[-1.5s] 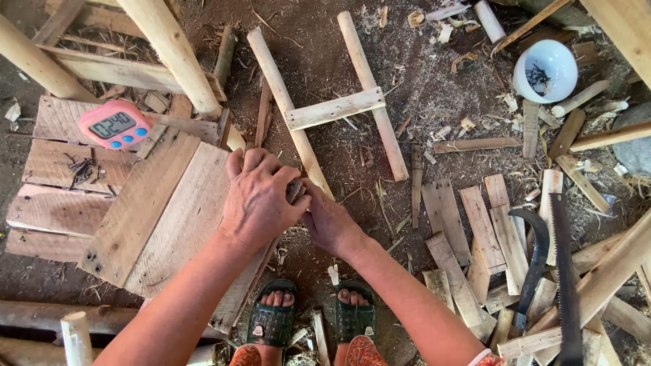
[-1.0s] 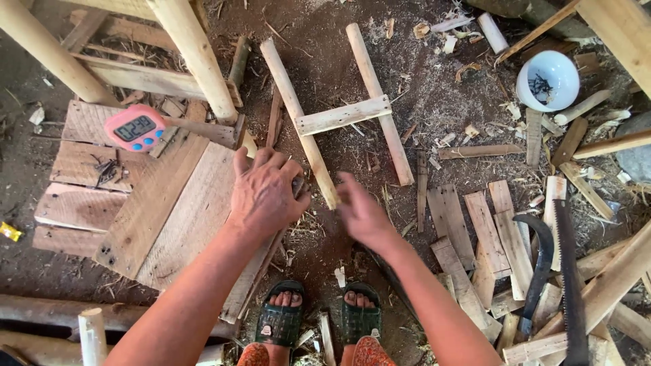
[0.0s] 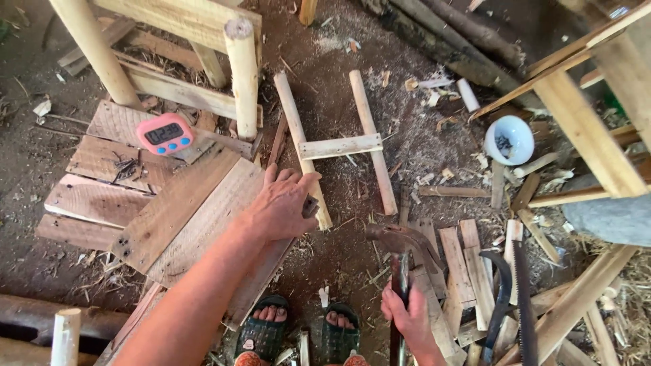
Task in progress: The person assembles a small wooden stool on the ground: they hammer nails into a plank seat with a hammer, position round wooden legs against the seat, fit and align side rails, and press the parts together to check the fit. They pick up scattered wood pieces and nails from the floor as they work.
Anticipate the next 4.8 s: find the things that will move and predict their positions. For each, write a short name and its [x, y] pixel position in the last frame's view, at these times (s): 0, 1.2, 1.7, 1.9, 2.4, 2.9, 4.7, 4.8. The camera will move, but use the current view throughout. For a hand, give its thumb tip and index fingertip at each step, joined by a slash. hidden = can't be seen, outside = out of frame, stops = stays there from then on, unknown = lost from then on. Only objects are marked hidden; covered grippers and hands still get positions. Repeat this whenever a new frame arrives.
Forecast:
claw hammer with black handle: [401, 270] [364, 238] [358, 232] [346, 215] [359, 221] [366, 231] [385, 289] [370, 303]
square three-plank wooden seat: [214, 232] [212, 226] [213, 228] [216, 227] [218, 228] [216, 227] [190, 229] [190, 229]
left hand: [315, 227]/[315, 175] [307, 215]/[294, 189] [308, 217]/[292, 189] [308, 215]/[292, 187] [309, 217]/[292, 187] [309, 217]/[290, 189] [196, 302]/[198, 293] [170, 336]/[174, 335]
right hand: [386, 294]/[386, 292] [348, 265]/[353, 274] [350, 260]/[360, 237] [348, 247]/[359, 196] [361, 256]/[367, 206] [365, 265]/[372, 220] [419, 271]/[403, 262] [378, 249]/[374, 228]

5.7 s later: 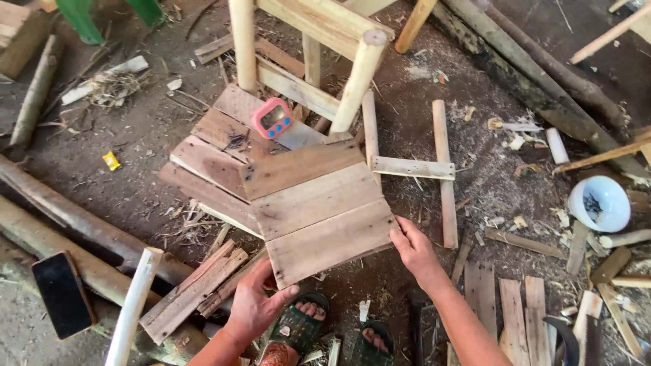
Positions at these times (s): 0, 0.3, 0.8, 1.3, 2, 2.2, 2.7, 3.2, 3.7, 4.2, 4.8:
square three-plank wooden seat: [320, 210] [320, 213] [317, 217] [309, 215] [303, 215] [300, 219] [307, 216] [321, 200] [314, 204] [306, 205] [277, 225]
left hand: [302, 289]/[290, 256] [304, 297]/[291, 258] [304, 301]/[295, 265] [300, 302]/[295, 265] [305, 303]/[295, 269] [310, 305]/[296, 268] [295, 291]/[300, 271] [267, 254]/[280, 249] [258, 264]/[269, 251] [262, 263]/[270, 251] [255, 256]/[257, 239]
right hand: [395, 234]/[390, 218] [397, 235]/[395, 220] [396, 241]/[398, 219] [316, 275]/[303, 260] [319, 274]/[307, 260] [318, 278]/[304, 265] [389, 211]/[389, 199] [389, 226]/[397, 225] [389, 242]/[393, 231] [380, 239]/[390, 216] [296, 284]/[277, 269]

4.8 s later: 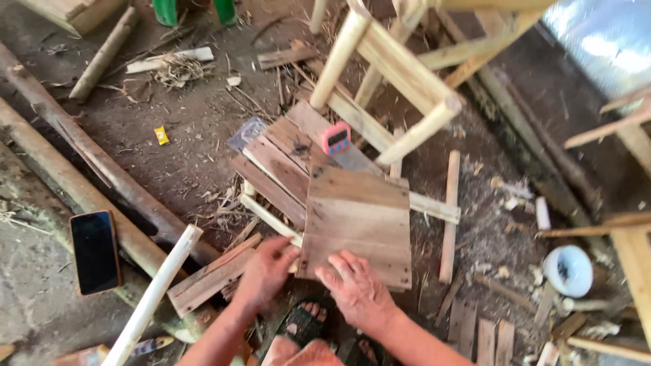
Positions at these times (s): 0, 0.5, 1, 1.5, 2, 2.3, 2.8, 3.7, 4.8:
square three-plank wooden seat: [356, 229] [362, 222] [360, 219] [394, 219] [394, 219] [394, 219] [360, 214] [351, 211] [382, 224]
small dark nails: hidden hidden [299, 135] [338, 232] [343, 238] [330, 245] [297, 246] [299, 251] hidden
left hand: [296, 252]/[296, 237] [304, 132]/[304, 131] [306, 135]/[301, 134] [339, 218]/[345, 206] [342, 246]/[343, 234] [334, 258]/[340, 251] [292, 249]/[296, 249] [297, 252]/[298, 257] [296, 257]/[302, 250]
right hand: [332, 287]/[320, 268] [422, 274]/[420, 251] [419, 273]/[418, 249] [368, 264]/[369, 251] [346, 241]/[351, 247] [331, 245]/[335, 249] [318, 270]/[320, 255] [319, 272]/[317, 254] outside

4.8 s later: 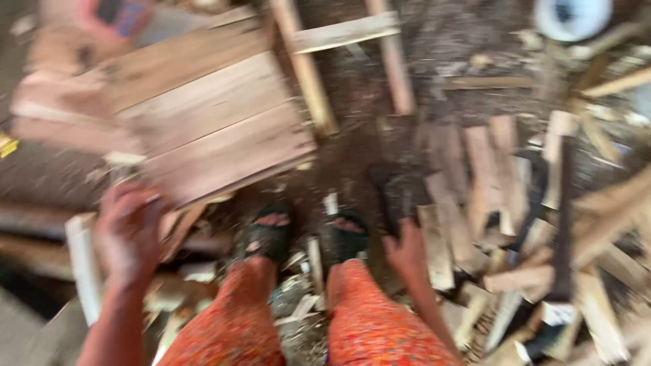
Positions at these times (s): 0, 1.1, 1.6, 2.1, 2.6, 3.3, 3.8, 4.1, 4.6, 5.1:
claw hammer with black handle: [392, 208] [413, 211] [189, 238] [192, 229] [191, 235] [202, 227] [173, 238] [205, 230] [210, 227] [193, 240]
square three-plank wooden seat: [209, 117] [164, 157] [56, 197] [23, 201] [7, 207] [13, 199] [30, 192] [25, 193] [28, 195] [36, 191]
small dark nails: hidden [167, 217] [150, 221] [139, 223] hidden hidden hidden hidden hidden hidden
left hand: [165, 205]/[159, 197] [173, 222]/[169, 213] [152, 230]/[148, 226] [147, 234]/[146, 230] [141, 253]/[128, 203] [112, 240]/[144, 202] [132, 238]/[144, 205] [130, 238]/[142, 203] stops
right hand: [389, 240]/[404, 221] [399, 235]/[400, 223] [220, 279]/[201, 231] [219, 264]/[210, 237] [212, 272]/[198, 239] [221, 268]/[204, 217] [198, 276]/[177, 230] [223, 264]/[211, 221] [227, 264]/[221, 210] [218, 274]/[191, 230]

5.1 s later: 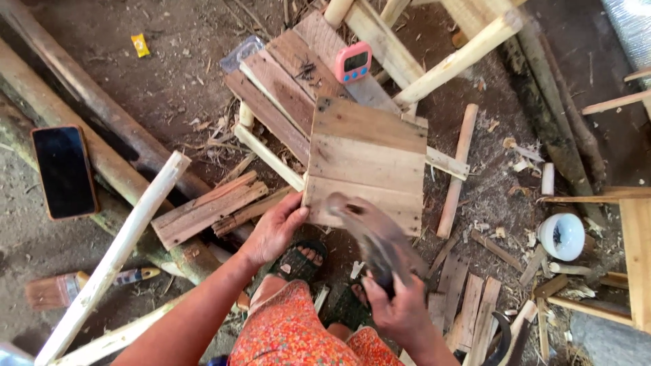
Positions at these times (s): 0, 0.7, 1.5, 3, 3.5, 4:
claw hammer with black handle: [374, 247] [349, 239] [365, 278] [338, 261] [367, 261] [384, 285]
square three-plank wooden seat: [366, 167] [367, 169] [364, 181] [374, 179] [370, 177] [362, 182]
left hand: [306, 211]/[315, 192] [305, 209]/[315, 193] [308, 206]/[317, 212] [313, 210]/[317, 221] [310, 207]/[317, 211] [305, 207]/[313, 211]
right hand: [368, 280]/[380, 240] [349, 274]/[356, 241] [351, 310]/[373, 282] [324, 297]/[347, 271] [346, 299]/[376, 271] [355, 307]/[388, 287]

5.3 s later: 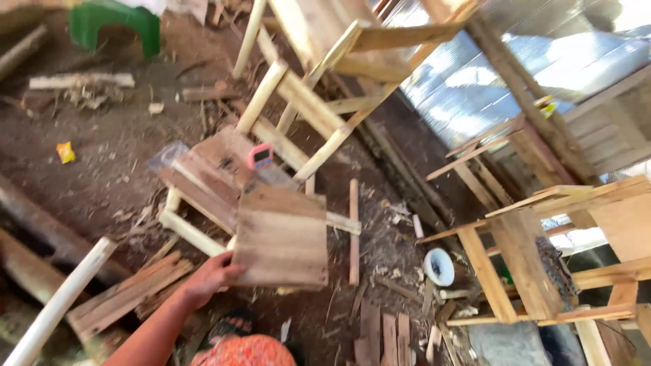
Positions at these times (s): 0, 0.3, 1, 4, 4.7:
square three-plank wooden seat: [282, 236] [276, 229] [330, 265] [289, 325] [312, 317]
H-shaped frame of two round legs and a rail: [336, 221] [336, 221] [336, 221] [369, 230] [438, 271]
left hand: [244, 263]/[246, 258] [233, 262]/[238, 253] [291, 264]/[291, 261] [245, 311]/[255, 305] [273, 294]/[272, 298]

